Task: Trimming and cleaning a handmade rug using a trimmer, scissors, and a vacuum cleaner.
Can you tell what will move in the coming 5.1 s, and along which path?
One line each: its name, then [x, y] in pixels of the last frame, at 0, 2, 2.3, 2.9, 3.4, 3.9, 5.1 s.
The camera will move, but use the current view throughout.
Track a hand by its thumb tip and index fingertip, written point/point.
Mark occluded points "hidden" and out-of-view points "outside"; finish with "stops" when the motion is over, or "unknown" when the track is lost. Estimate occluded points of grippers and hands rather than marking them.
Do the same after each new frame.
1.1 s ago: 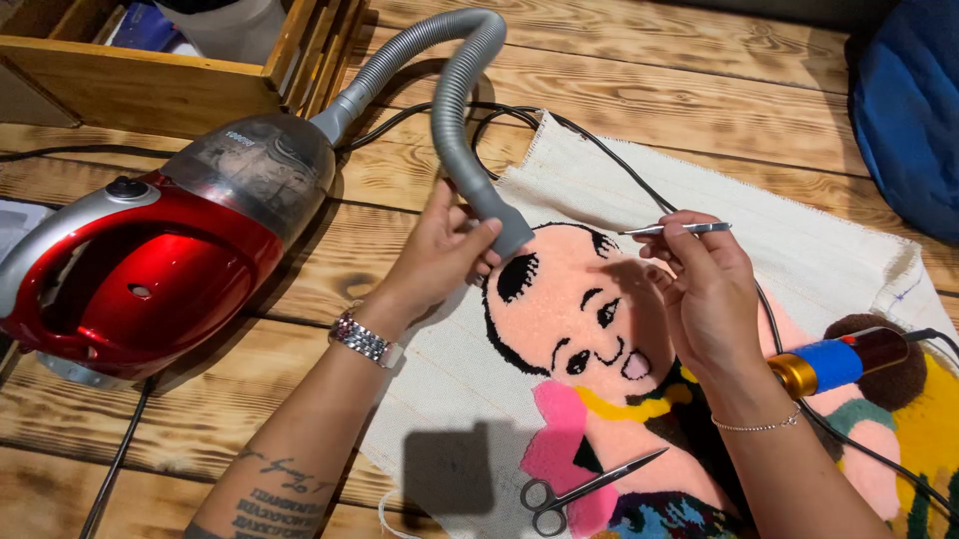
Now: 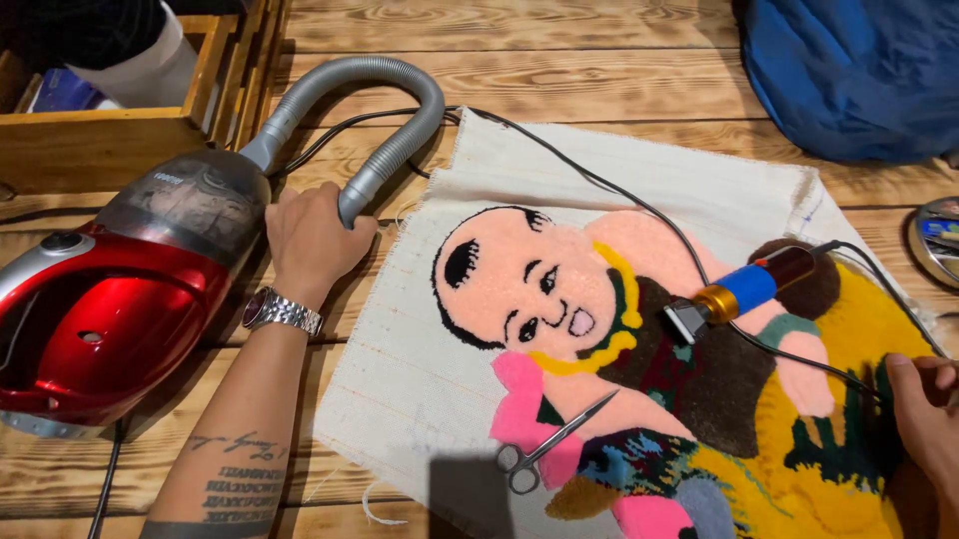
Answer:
gray ribbed vacuum hose: [375, 69] [377, 60] [379, 69] [389, 69] [380, 62] [377, 57] [399, 49]
metal tweezers: hidden hidden hidden [561, 269] [582, 285] [630, 326] [639, 318]
tufted portrait rug on white cloth: [659, 347] [657, 313] stops
left hand: [363, 220]/[337, 218] [449, 211]/[456, 225] [441, 209]/[456, 222] [426, 207]/[447, 212] [445, 222]/[456, 209] [437, 224]/[443, 212] [460, 181]/[464, 169]
right hand: [903, 370]/[918, 397] [750, 238]/[746, 258] [599, 268]/[616, 279] [565, 278]/[568, 273] [598, 297]/[596, 287] [656, 343]/[650, 324] [657, 343]/[654, 322]

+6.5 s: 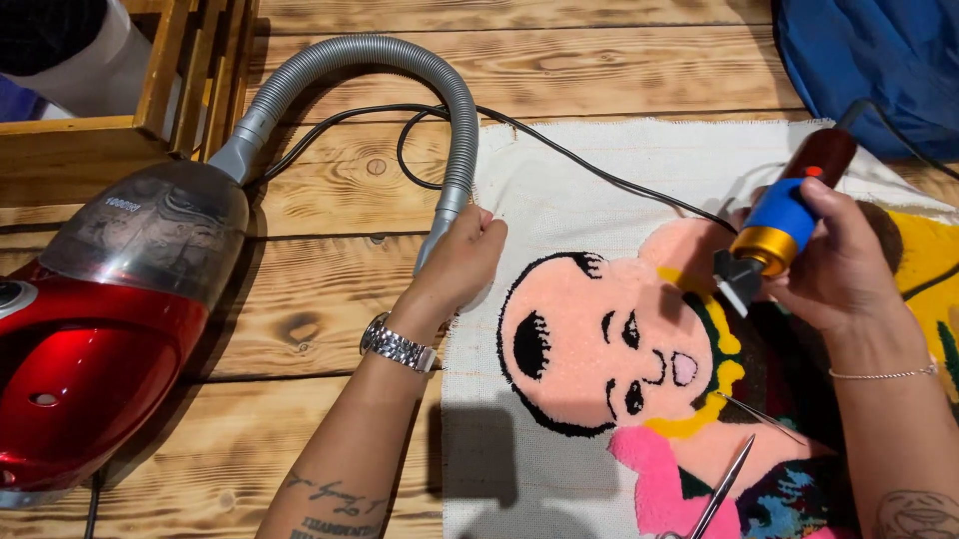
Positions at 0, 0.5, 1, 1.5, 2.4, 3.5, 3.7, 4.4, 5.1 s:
electric trimmer with blue grip: [784, 214] [714, 178] [687, 177] [656, 161] [641, 165] [622, 168] [633, 160] [618, 166] [625, 158]
left hand: [507, 226]/[498, 236] [516, 229]/[526, 226] [504, 224]/[519, 229] [504, 224]/[521, 231] [510, 224]/[534, 232] [513, 226]/[539, 233] stops
right hand: [810, 187]/[761, 200] [749, 127]/[694, 161] [704, 117]/[674, 152] [668, 145]/[682, 182] [628, 153]/[634, 162] [611, 153]/[611, 163] [619, 146]/[621, 156] [607, 151]/[608, 163] [610, 146]/[615, 147]

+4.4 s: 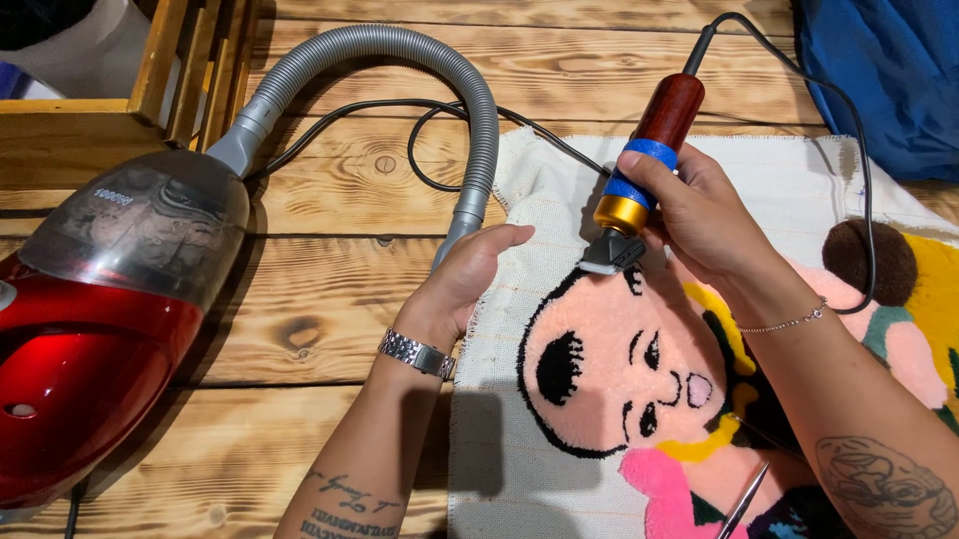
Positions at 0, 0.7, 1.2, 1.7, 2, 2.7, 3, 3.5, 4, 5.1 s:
gray ribbed vacuum hose: [402, 42] [402, 42] [402, 42] [402, 42] [402, 42] [402, 42] [402, 42] [402, 42] [404, 39] [428, 21]
electric trimmer with blue grip: [641, 174] [650, 166] [634, 171] [620, 177] [641, 162] [619, 170] [613, 174] [664, 143] [692, 196] [710, 210]
left hand: [529, 230]/[554, 236] [530, 231]/[556, 236] [530, 229]/[558, 236] [531, 228]/[555, 237] [532, 230]/[558, 236] [533, 228]/[559, 234] [533, 227]/[558, 234] [525, 228]/[545, 234] [512, 214]/[494, 194] [538, 213]/[527, 195]
right hand: [628, 157]/[627, 169] [633, 152]/[635, 153] [617, 160]/[623, 154] [605, 163]/[608, 159] [623, 149]/[629, 146] [600, 162]/[607, 158] [592, 165]/[601, 159] [660, 128]/[658, 133] [694, 152]/[681, 177] [716, 171]/[693, 193]

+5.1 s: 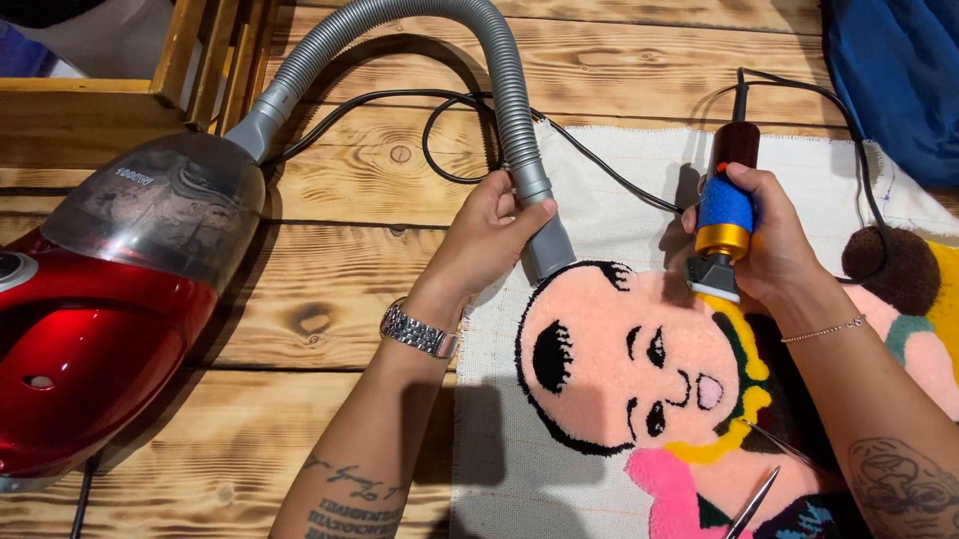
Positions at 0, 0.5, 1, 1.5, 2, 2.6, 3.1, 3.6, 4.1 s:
gray ribbed vacuum hose: [447, 4] [460, 6] [481, 7] [482, 8] [487, 8] [421, 6] [431, 39] stops
electric trimmer with blue grip: [727, 205] [730, 203] [729, 205] [727, 207] [729, 208] [727, 208] [729, 204] [765, 210] [816, 238]
left hand: [551, 204]/[541, 186] [539, 209]/[533, 180] [554, 203]/[551, 176] [558, 194]/[551, 169] [559, 198]/[556, 167] [429, 152]/[422, 118] [536, 237]/[499, 231] [625, 231]/[602, 233] [613, 226]/[618, 245]
right hand: [735, 165]/[710, 188] [737, 164]/[712, 188] [737, 166]/[711, 187] [736, 167]/[710, 190] [738, 168]/[710, 191] [737, 169]/[707, 193] [744, 164]/[710, 186] [802, 186]/[745, 190] [846, 218]/[799, 219]

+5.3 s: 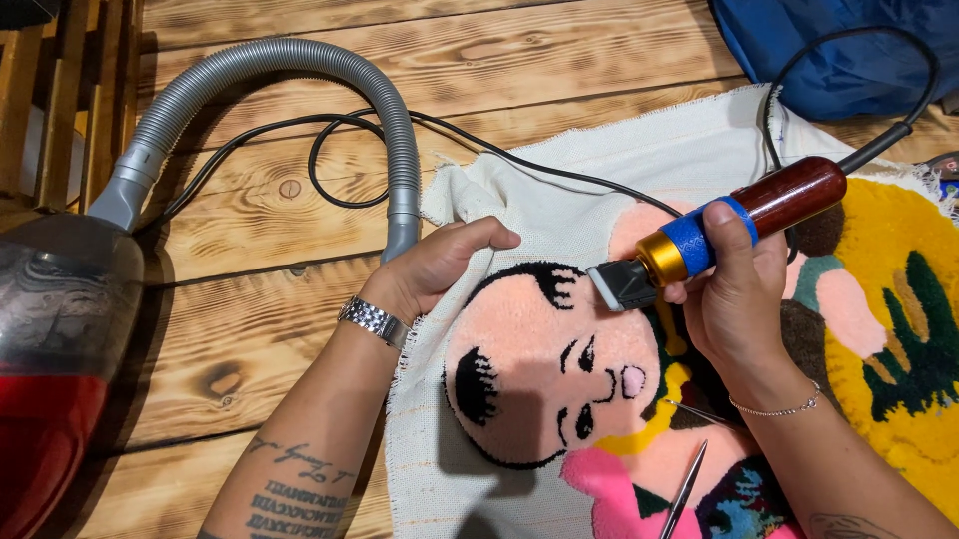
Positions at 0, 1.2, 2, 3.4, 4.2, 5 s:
electric trimmer with blue grip: [710, 235] [704, 232] [698, 233] [694, 227] [693, 222] [684, 207]
right hand: [721, 205]/[717, 213] [719, 200]/[715, 212] [712, 195]/[698, 212] [707, 187]/[695, 205] [710, 180]/[695, 202] [705, 162]/[684, 191]

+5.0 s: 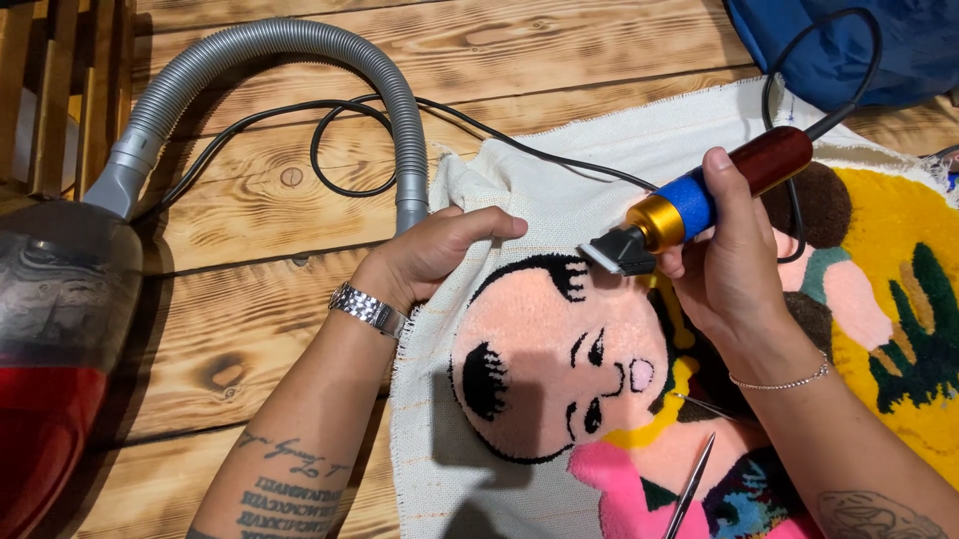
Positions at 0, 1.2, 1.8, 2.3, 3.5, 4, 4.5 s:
electric trimmer with blue grip: [695, 202] [683, 194] [676, 193] [678, 195] [680, 193] [668, 189] [684, 192]
right hand: [719, 156]/[695, 186] [699, 149]/[677, 181] [690, 147]/[669, 179] [695, 150]/[678, 177] [696, 148]/[679, 175] [686, 145]/[671, 172] [698, 147]/[689, 169]

